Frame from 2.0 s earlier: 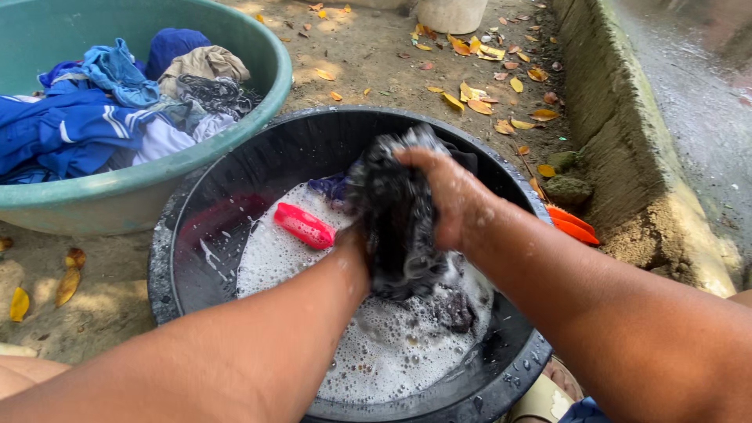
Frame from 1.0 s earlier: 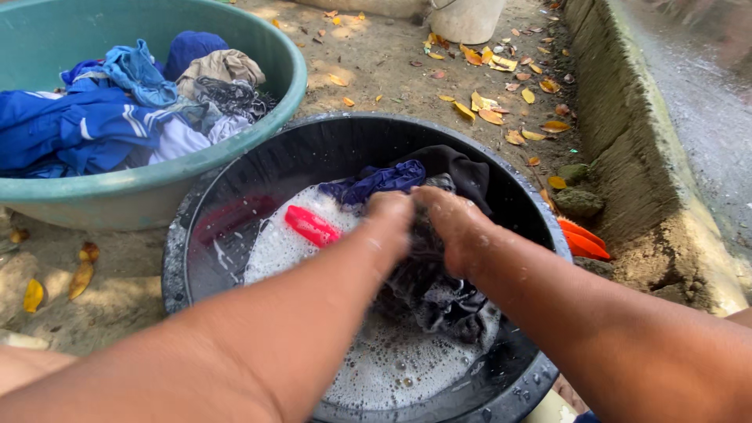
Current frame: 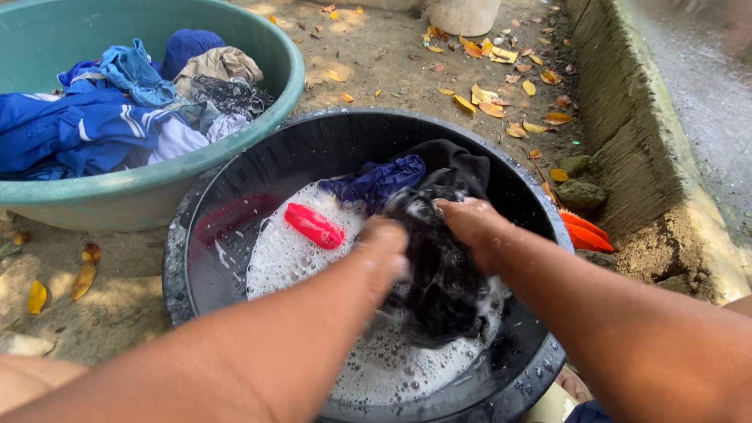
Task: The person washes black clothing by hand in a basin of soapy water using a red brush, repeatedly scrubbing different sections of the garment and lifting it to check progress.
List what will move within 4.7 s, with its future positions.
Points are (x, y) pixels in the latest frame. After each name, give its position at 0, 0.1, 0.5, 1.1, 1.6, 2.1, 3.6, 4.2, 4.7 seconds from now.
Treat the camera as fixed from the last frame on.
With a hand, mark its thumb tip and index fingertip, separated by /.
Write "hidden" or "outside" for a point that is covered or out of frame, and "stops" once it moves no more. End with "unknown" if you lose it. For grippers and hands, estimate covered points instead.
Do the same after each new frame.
black garment: (437, 264) (444, 263) (425, 274) (432, 244) (419, 262) (414, 259) (440, 276) (425, 249) (431, 250)
red scrub brush: (315, 226) (315, 226) (315, 226) (315, 226) (315, 226) (315, 226) (315, 226) (318, 202) (329, 220)
white soap bar: hidden hidden (383, 154) (425, 146) stops
left hand: (418, 198)/(403, 198) (376, 195)/(362, 199) (365, 140)/(371, 158) (346, 160)/(349, 163) (316, 208)/(316, 217) (364, 266)/(368, 278) (339, 218)/(339, 223) (316, 219)/(306, 205) (306, 203)/(287, 197)
right hand: (428, 202)/(436, 215) (426, 215)/(455, 205) (432, 240)/(447, 213) (497, 204)/(484, 184) (552, 206)/(561, 205) (496, 243)/(493, 244) (543, 219)/(526, 229) (533, 201)/(539, 204) (549, 203)/(561, 223)

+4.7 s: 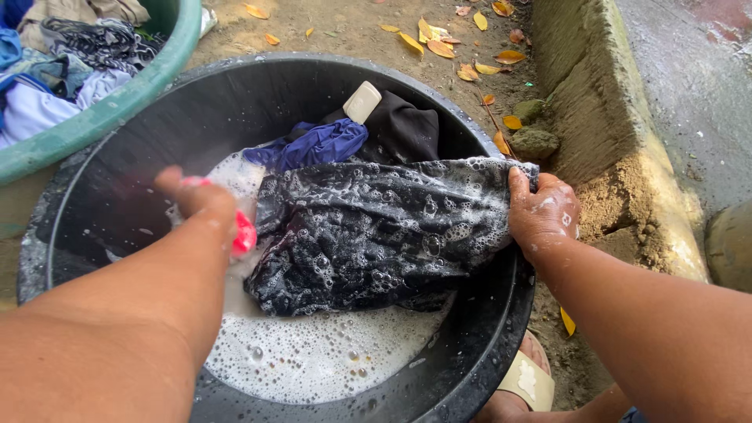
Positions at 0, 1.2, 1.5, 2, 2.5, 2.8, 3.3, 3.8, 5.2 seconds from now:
black garment: (378, 235) (419, 236) (396, 228) (390, 230) (395, 231) (390, 236) (393, 232) (393, 231) (337, 257)
red scrub brush: (229, 220) (418, 160) (326, 187) (287, 203) (310, 186) (376, 190) (339, 195) (323, 197) (175, 265)
left hand: (224, 186)/(197, 179) (423, 197)/(398, 158) (334, 196)/(313, 151) (313, 193)/(293, 161) (340, 186)/(315, 147) (385, 204)/(376, 167) (352, 208)/(336, 168) (341, 211)/(326, 172) (240, 252)/(222, 255)
right hand: (514, 172)/(527, 194) (525, 161)/(530, 174) (521, 158)/(530, 171) (526, 154)/(530, 166) (525, 155)/(532, 166) (520, 158)/(525, 172) (519, 158)/(528, 165) (521, 161)/(531, 165) (415, 250)/(443, 232)

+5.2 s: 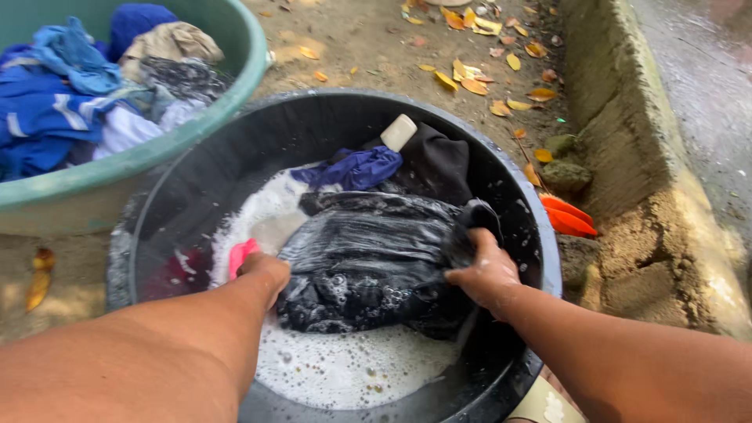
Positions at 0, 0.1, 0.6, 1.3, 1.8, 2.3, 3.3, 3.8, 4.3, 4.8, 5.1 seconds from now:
black garment: (376, 261) (381, 254) (370, 231) (397, 235) (395, 234) (395, 229) (397, 227) (386, 232) (387, 232) (467, 218) (440, 210)
red scrub brush: (242, 257) (260, 266) (185, 198) (385, 205) (367, 202) (315, 213) (308, 214) (244, 222) (243, 256) (299, 263) (311, 290)
left hand: (289, 254)/(272, 256) (283, 241)/(272, 244) (183, 154)/(185, 155) (397, 214)/(385, 183) (376, 207)/(365, 183) (342, 213)/(325, 186) (344, 207)/(327, 186) (268, 243)/(255, 210) (285, 293)/(274, 259) (346, 300)/(330, 260) (325, 253)/(317, 249)
right hand: (447, 257)/(474, 243) (448, 267)/(465, 264) (543, 118)/(510, 135) (470, 219)/(444, 228) (475, 216)/(450, 227) (477, 210)/(461, 224) (474, 203)/(453, 215) (484, 188)/(467, 206) (448, 163)/(428, 172) (580, 38)/(518, 65) (576, 67)/(537, 85)

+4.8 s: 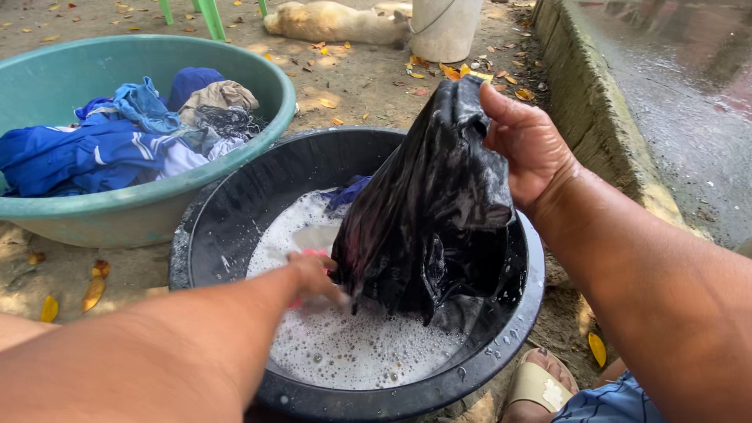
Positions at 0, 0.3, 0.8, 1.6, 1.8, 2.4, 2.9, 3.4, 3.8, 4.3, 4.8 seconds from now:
black garment: (429, 206) (419, 216) (381, 256) (383, 259) (381, 252) (362, 251) (370, 252) (376, 223) (366, 229) (372, 279) (361, 271)
red scrub brush: (305, 268) (314, 296) (268, 167) (356, 225) (327, 215) (435, 222) (265, 252) (273, 204) (225, 110) (285, 259) (270, 289)
left hand: (345, 298)/(331, 267) (327, 263)/(319, 261) (302, 181)/(283, 152) (368, 231)/(356, 207) (353, 221)/(334, 199) (417, 233)/(403, 203) (296, 263)/(281, 254) (275, 185)/(273, 181) (271, 129)/(257, 131) (316, 278)/(302, 269) (326, 291)/(296, 302)
right hand: (485, 87)/(452, 104) (494, 104)/(473, 117) (447, 225)/(440, 231) (448, 218)/(431, 229) (452, 217)/(438, 227) (453, 216)/(444, 225) (424, 265)/(434, 270) (453, 147)/(435, 157) (502, 114)/(466, 141) (384, 311)/(419, 319) (388, 300)/(403, 324)

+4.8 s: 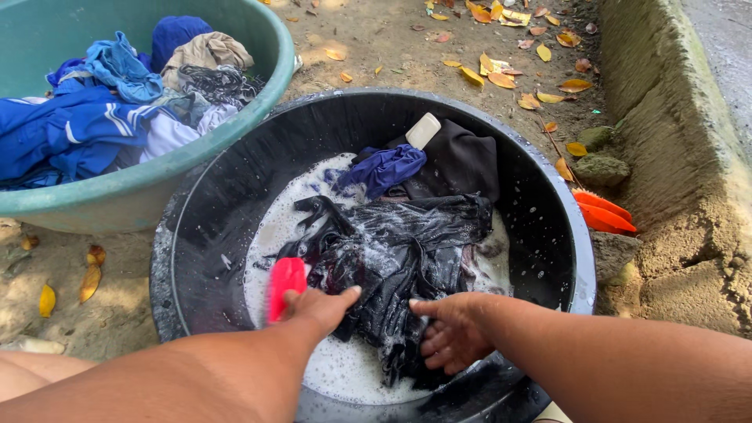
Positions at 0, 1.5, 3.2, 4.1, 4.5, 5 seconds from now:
black garment: (388, 268) (371, 251) (393, 264) (451, 231) (390, 272) (395, 263)
red scrub brush: (286, 287) (465, 205) (270, 236) (311, 158) (294, 154) (333, 217)
left hand: (348, 291)/(314, 300) (440, 218)/(430, 189) (291, 254)/(264, 231) (311, 185)/(307, 190) (324, 159)/(289, 120) (352, 214)/(332, 187)
right hand: (418, 303)/(434, 326) (480, 235)/(471, 240) (494, 212)/(484, 234) (708, 83)/(586, 123) (486, 222)/(475, 239) (475, 215)/(459, 224)

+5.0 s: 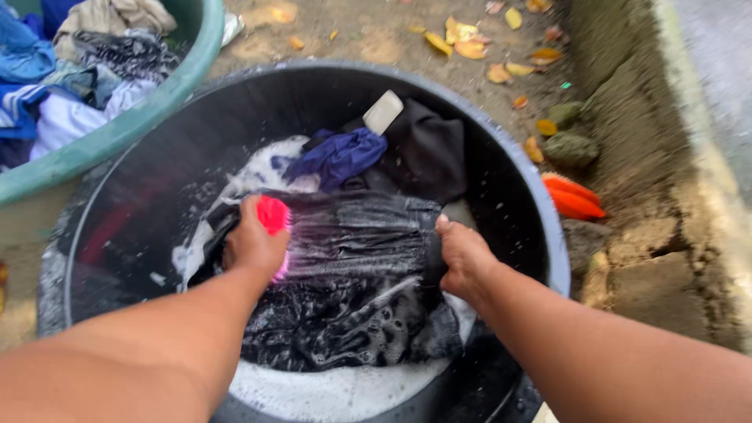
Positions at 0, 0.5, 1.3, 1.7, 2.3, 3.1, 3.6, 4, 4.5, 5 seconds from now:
black garment: (353, 276) (341, 273) (358, 288) (343, 281) (355, 278) (375, 278) (368, 272) (385, 285) (324, 307) (336, 266)
red scrub brush: (274, 229) (239, 228) (325, 228) (237, 233) (263, 209) (335, 211) (311, 215) (373, 234) (203, 302) (136, 229)
left hand: (297, 225)/(272, 193) (286, 214)/(260, 193) (332, 240)/(312, 205) (251, 241)/(221, 211) (290, 215)/(257, 192) (353, 229)/(338, 194) (334, 219)/(312, 186) (388, 250)/(369, 210) (252, 342)/(245, 293) (186, 245)/(187, 236)
right hand: (440, 218)/(423, 228) (447, 210)/(428, 219) (448, 210)/(431, 220) (442, 208)/(431, 220) (446, 216)/(439, 223) (457, 206)/(445, 218) (458, 203)/(446, 212) (456, 208)/(442, 218) (412, 257)/(406, 258) (507, 136)/(460, 161)

